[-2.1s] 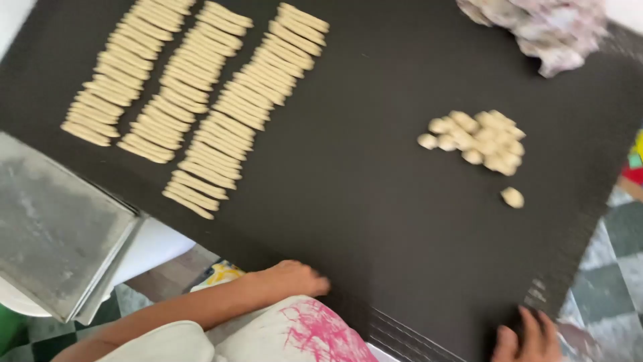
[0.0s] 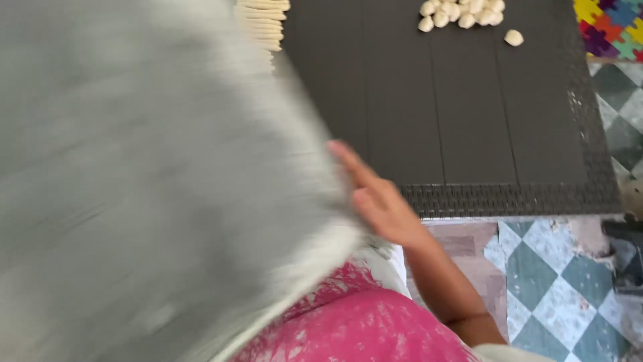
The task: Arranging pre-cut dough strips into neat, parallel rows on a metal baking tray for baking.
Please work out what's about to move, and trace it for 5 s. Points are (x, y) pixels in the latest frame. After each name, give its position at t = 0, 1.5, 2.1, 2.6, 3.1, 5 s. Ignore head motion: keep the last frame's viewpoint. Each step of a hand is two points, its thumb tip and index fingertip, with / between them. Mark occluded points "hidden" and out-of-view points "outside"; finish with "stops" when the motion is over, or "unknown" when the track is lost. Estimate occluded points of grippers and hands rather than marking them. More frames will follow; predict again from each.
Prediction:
metal baking tray: (151, 181) (407, 154) (409, 147) stops
pair of dough strips: outside outside outside outside (385, 6) (371, 25)
right hand: (357, 195)/(341, 153) (369, 131)/(367, 129) (358, 81)/(353, 74) (345, 6)/(335, 18) (400, 17)/(403, 20) outside

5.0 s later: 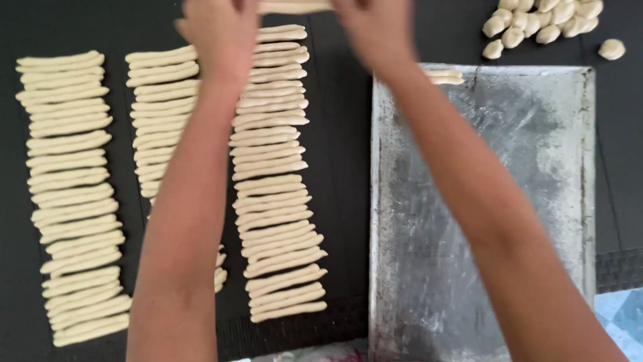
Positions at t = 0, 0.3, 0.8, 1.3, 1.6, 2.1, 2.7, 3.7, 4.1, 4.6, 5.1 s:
pair of dough strips: (294, 5) (429, 89) stops
pair of dough strips: (280, 34) (280, 34) (280, 34) (280, 34) (266, 26) (263, 25) (437, 115) (429, 104) stops
bunch of three dough strips: (279, 53) (279, 53) (279, 53) (279, 53) (279, 53) (279, 53) (279, 53) (279, 53) (266, 45) (301, 32) (438, 133)
left hand: outside/(241, 6) (373, 75)/(375, 74) (379, 82)/(378, 77) (243, 17)/(255, 13) (231, 24)/(233, 24) (217, 23)/(214, 17) (374, 94)/(380, 90) (236, 39)/(223, 36) (242, 45)/(235, 39) (266, 21)/(263, 25) (384, 113)/(390, 118)
right hand: (356, 6)/(364, 17) (465, 81)/(472, 77) (457, 89)/(461, 85) (472, 61)/(474, 64) (365, 27)/(362, 26) (308, 11)/(313, 17) (480, 105)/(485, 105) (321, 36)/(321, 42) (299, 38)/(307, 43) (332, 17)/(336, 21) (471, 113)/(472, 112)

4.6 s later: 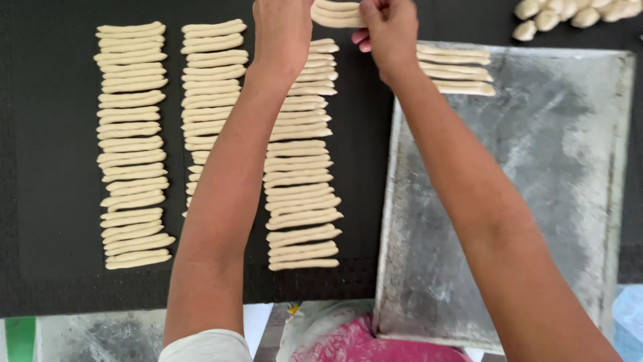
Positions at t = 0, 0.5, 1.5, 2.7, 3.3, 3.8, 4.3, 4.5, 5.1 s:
bunch of three dough strips: (337, 13) (462, 116) (451, 113) stops
pair of dough strips: (321, 46) (321, 46) (302, 48) (465, 141) (451, 137) stops
pair of dough strips: (320, 60) (320, 60) (320, 60) (320, 60) (320, 60) (302, 59) (442, 128) (455, 152) (445, 149)
left hand: (306, 6)/(304, 9) (409, 94)/(413, 98) (266, 48)/(254, 39) (404, 118)/(404, 118) (279, 51)/(272, 47) (279, 48)/(277, 49) (390, 108)/(390, 108) (400, 128)/(403, 127) (304, 82)/(313, 71)
right hand: (367, 4)/(370, 8) (496, 100)/(497, 98) (340, 45)/(349, 44) (499, 128)/(497, 126) (377, 73)/(381, 83) (334, 56)/(338, 58) (480, 120)/(489, 116) (496, 145)/(496, 144) (426, 104)/(428, 106)

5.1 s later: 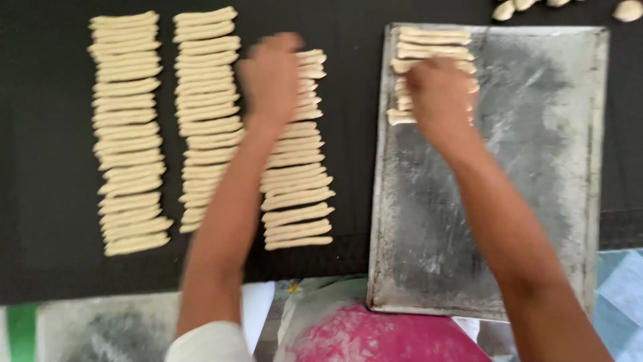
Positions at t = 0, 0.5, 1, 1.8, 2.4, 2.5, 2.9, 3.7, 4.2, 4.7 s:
pair of dough strips: (404, 103) (438, 104) (433, 104) (428, 103) stops
pair of dough strips: (310, 56) (310, 56) (310, 56) (284, 52) (433, 139) (431, 137) stops
pair of dough strips: (310, 71) (310, 71) (310, 71) (310, 71) (310, 71) (310, 71) (310, 71) (294, 60) (421, 153) (423, 147)
left hand: (292, 62)/(301, 52) (403, 99)/(396, 98) (383, 93)/(386, 83) (268, 42)/(266, 44) (388, 124)/(385, 121) (387, 127)/(384, 121) (385, 117)/(384, 116) (260, 61)/(259, 61) (380, 146)/(375, 141) (382, 143)/(376, 139)
right hand: (410, 81)/(412, 83) (471, 104)/(482, 105) (472, 97)/(474, 101) (313, 40)/(320, 39) (469, 129)/(473, 128) (469, 129)/(474, 127) (467, 121)/(473, 123) (330, 59)/(338, 60) (461, 150)/(465, 144) (463, 146)/(469, 144)

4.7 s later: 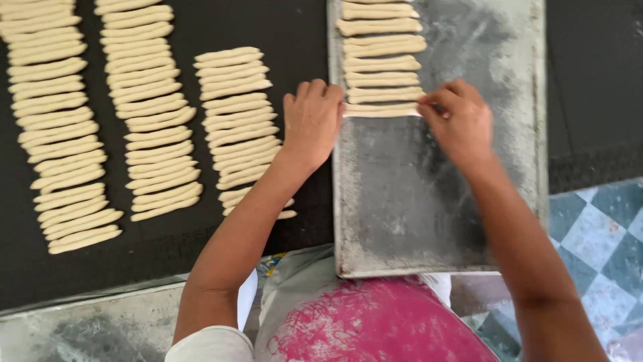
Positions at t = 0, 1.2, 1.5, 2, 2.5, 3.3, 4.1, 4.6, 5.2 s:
pair of dough strips: (229, 57) (357, 110) (382, 124) stops
pair of dough strips: (233, 72) (233, 72) (233, 72) (233, 72) (235, 71) (365, 131) (387, 140) stops
pair of dough strips: (236, 87) (236, 87) (236, 87) (236, 87) (236, 87) (236, 87) (236, 87) (235, 84) (375, 159)
left hand: (343, 110)/(335, 106) (317, 109)/(314, 104) (343, 122)/(338, 122) (335, 119)/(342, 116) (203, 71)/(191, 71) (322, 126)/(317, 122) (340, 133)/(337, 136) (208, 85)/(202, 88) (329, 154)/(324, 148)
right hand: (421, 106)/(427, 104) (399, 105)/(408, 103) (423, 120)/(432, 111) (425, 119)/(428, 118) (272, 62)/(278, 59) (402, 126)/(408, 118) (428, 124)/(435, 127) (259, 76)/(267, 72) (416, 148)/(425, 143)

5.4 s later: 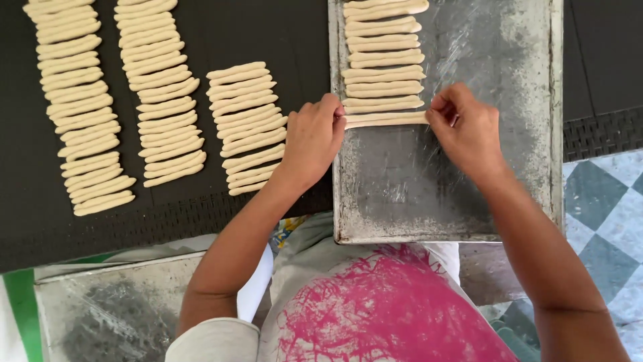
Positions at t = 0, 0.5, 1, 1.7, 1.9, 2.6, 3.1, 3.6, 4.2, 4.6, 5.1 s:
pair of dough strips: (238, 73) (238, 73) (234, 71) (376, 136) (385, 140) (366, 142) stops
pair of dough strips: (241, 88) (241, 88) (241, 88) (241, 88) (241, 88) (236, 86) (256, 94) (393, 164) (346, 168) stops
pair of dough strips: (244, 104) (244, 104) (244, 104) (244, 104) (244, 104) (244, 104) (244, 104) (244, 104) (244, 104) (243, 99) (364, 162)
left hand: (342, 124)/(337, 118) (314, 106)/(318, 99) (221, 71)/(212, 72) (337, 130)/(330, 125) (346, 134)/(338, 130) (214, 88)/(208, 87) (234, 91)/(228, 93) (343, 151)/(334, 149) (258, 112)/(255, 108) (220, 97)/(213, 100) (325, 157)/(316, 157)
right hand: (430, 116)/(437, 109) (422, 101)/(428, 102) (264, 68)/(273, 62) (424, 127)/(428, 119) (428, 129)/(430, 126) (284, 90)/(291, 84) (314, 83)/(322, 85) (435, 149)/(436, 143) (368, 121)/(371, 123) (269, 91)/(273, 86) (411, 152)/(418, 143)

